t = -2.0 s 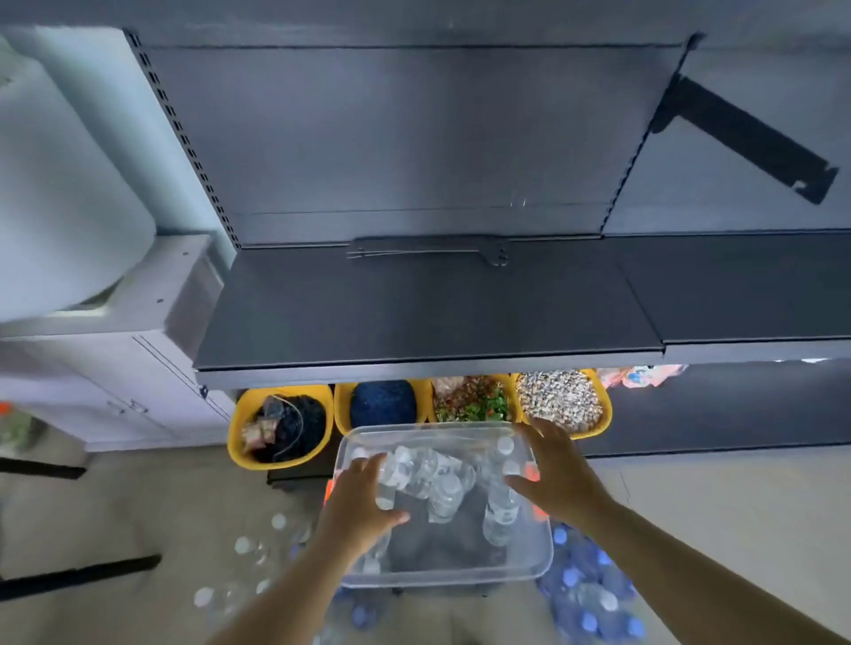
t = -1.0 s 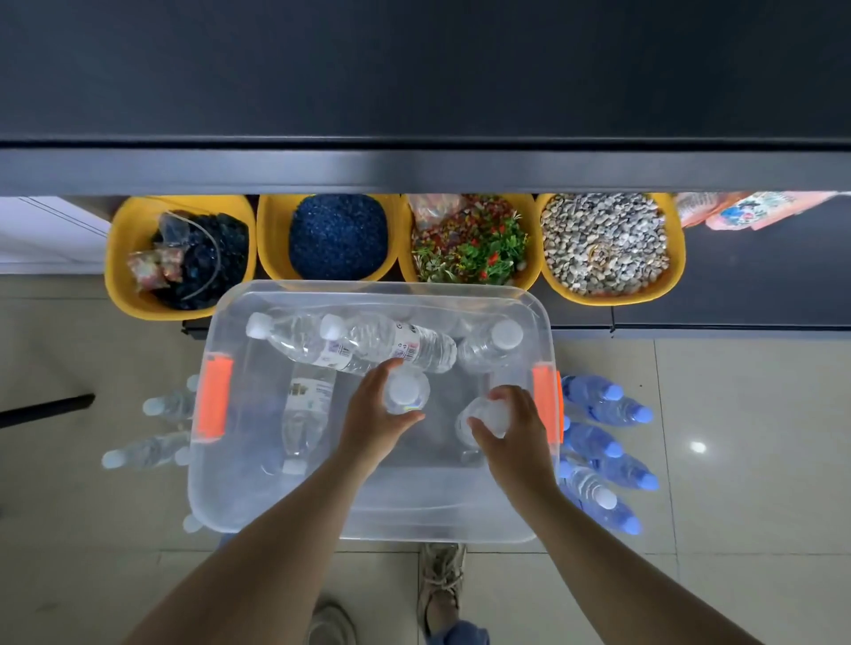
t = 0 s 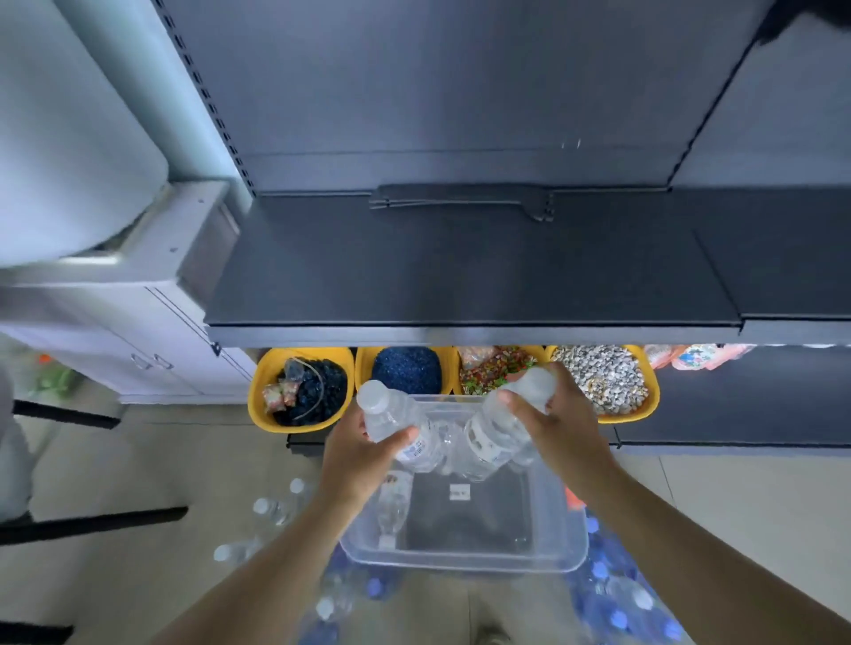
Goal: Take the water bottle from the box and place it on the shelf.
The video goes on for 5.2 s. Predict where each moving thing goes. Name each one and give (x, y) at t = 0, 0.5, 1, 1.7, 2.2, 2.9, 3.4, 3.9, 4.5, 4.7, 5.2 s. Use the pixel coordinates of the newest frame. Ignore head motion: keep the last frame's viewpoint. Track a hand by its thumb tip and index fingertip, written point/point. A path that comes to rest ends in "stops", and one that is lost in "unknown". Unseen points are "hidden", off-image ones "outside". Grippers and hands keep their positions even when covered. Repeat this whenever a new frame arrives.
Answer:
clear water bottle with white cap: (402, 428) outside hidden outside outside outside outside outside outside outside outside
clear water bottle with white cap: (500, 426) hidden hidden outside outside outside outside outside outside outside outside

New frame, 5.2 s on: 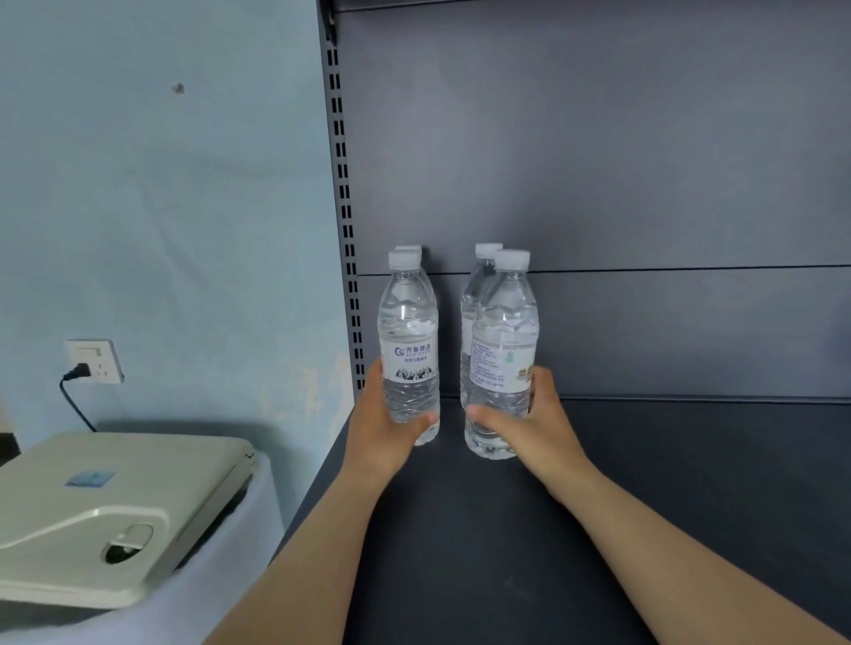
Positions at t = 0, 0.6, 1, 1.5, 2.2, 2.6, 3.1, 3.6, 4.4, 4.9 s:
clear water bottle with white cap: (501, 356) (494, 352) (492, 354) (486, 351) stops
left hand: (439, 414)/(410, 361) (436, 415)/(405, 357) (433, 413)/(409, 358) (439, 420)/(393, 360) outside/(618, 576) outside outside outside outside outside
right hand: (467, 413)/(503, 369) (467, 415)/(504, 371) (473, 406)/(510, 370) (481, 416)/(519, 378) outside outside outside outside outside outside

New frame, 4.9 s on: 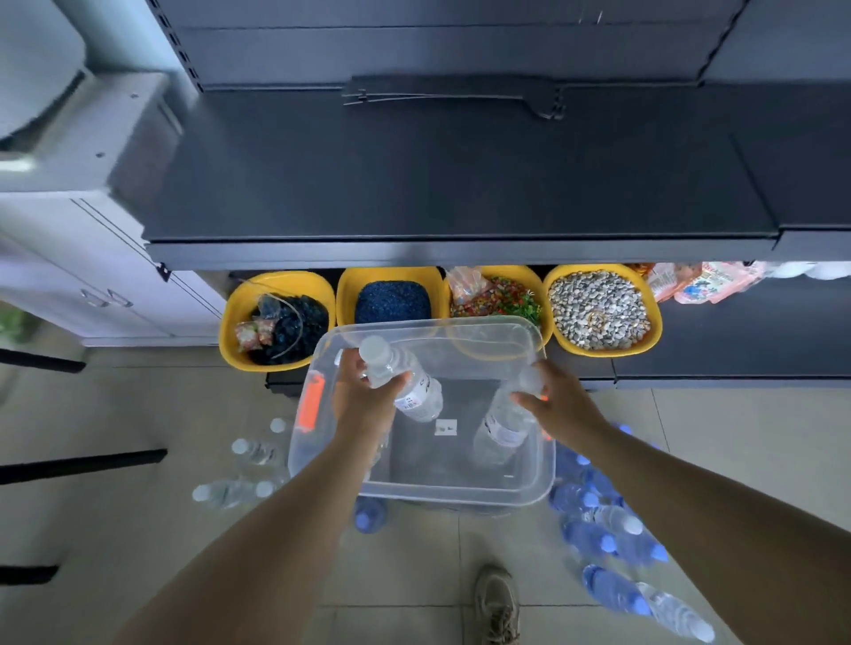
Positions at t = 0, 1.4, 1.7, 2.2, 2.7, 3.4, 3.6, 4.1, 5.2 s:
clear water bottle with white cap: (403, 379) (398, 391) (400, 390) (389, 348) (294, 116) hidden hidden hidden hidden
clear water bottle with white cap: (507, 419) (553, 416) (549, 409) (570, 371) (648, 143) hidden hidden hidden hidden
clear plastic box with orange latches: (425, 412) (476, 422) stops
left hand: (412, 371)/(376, 350) (401, 388)/(374, 369) (402, 385)/(375, 367) (393, 350)/(359, 322) (304, 104)/(240, 29) unknown
right hand: (511, 395)/(521, 373) (563, 406)/(571, 392) (556, 400)/(562, 385) (578, 360)/(584, 343) (674, 90)/(666, 49) unknown

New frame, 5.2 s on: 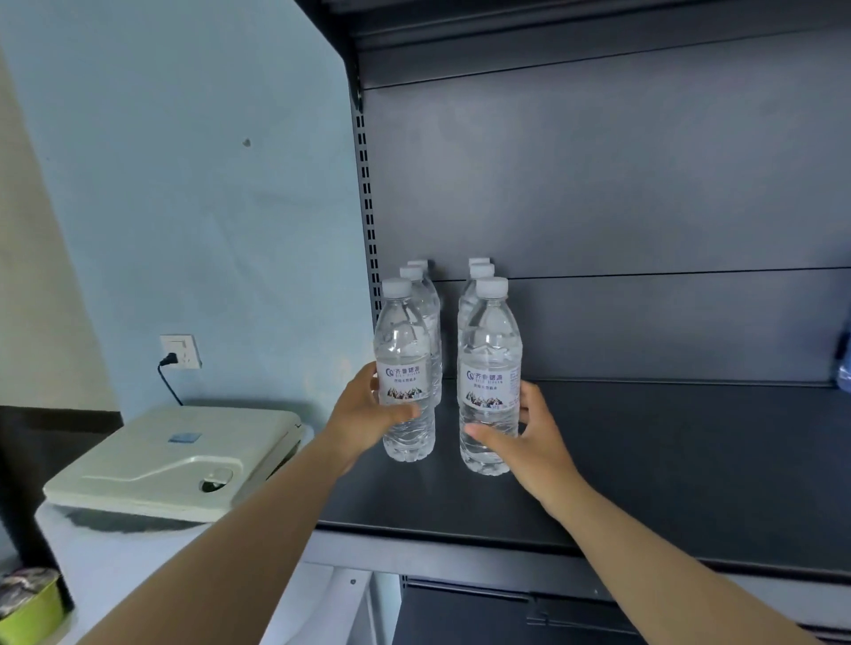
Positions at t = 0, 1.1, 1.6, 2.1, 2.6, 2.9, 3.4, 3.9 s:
clear water bottle with white cap: (403, 372) (411, 355) stops
clear water bottle with white cap: (488, 378) (478, 347) stops
left hand: (419, 409)/(402, 370) (460, 490)/(427, 421) outside outside outside outside outside outside
right hand: (466, 429)/(494, 382) (600, 522)/(616, 443) outside outside outside outside outside outside

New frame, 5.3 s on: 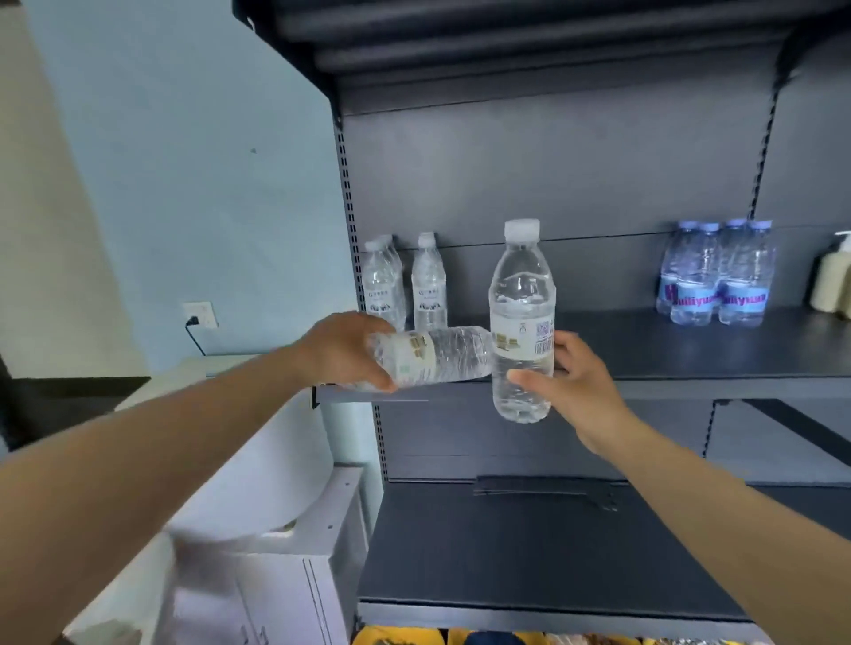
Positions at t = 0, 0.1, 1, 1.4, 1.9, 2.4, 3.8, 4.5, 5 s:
clear water bottle with white cap: (419, 358) (403, 331) (368, 314) (374, 315) (373, 306) stops
clear water bottle with white cap: (521, 326) (495, 303) (433, 303) (432, 304) (431, 303) (424, 306) stops
left hand: (394, 386)/(397, 334) (371, 352)/(383, 301) (350, 284)/(387, 292) (355, 305)/(396, 297) (384, 308)/(387, 256) (380, 325)/(372, 297) (387, 342)/(377, 317) (399, 427)/(384, 371) (530, 564)/(508, 486)
right hand: (509, 377)/(531, 337) (485, 351)/(506, 314) (427, 335)/(439, 312) (427, 336)/(439, 313) (426, 336)/(437, 311) (417, 342)/(428, 315) (418, 349)/(432, 324) (491, 427)/(505, 379) (685, 586)/(690, 516)

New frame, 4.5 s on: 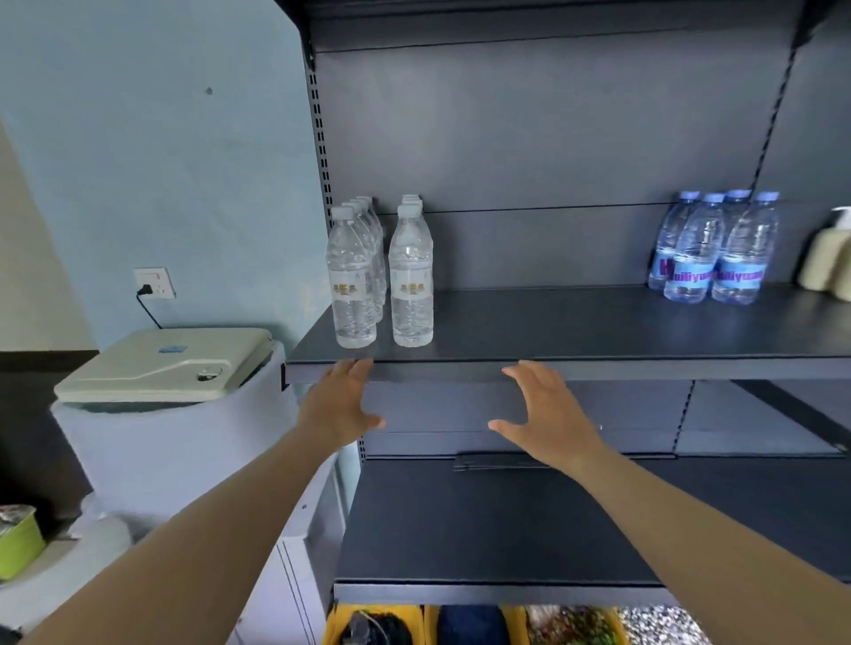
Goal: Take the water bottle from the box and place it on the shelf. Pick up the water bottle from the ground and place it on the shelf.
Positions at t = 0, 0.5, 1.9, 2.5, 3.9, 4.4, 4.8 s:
left hand: (385, 416)/(367, 354) (528, 564)/(503, 479) outside outside outside outside outside
right hand: (489, 417)/(504, 364) (695, 588)/(700, 512) outside outside outside outside outside

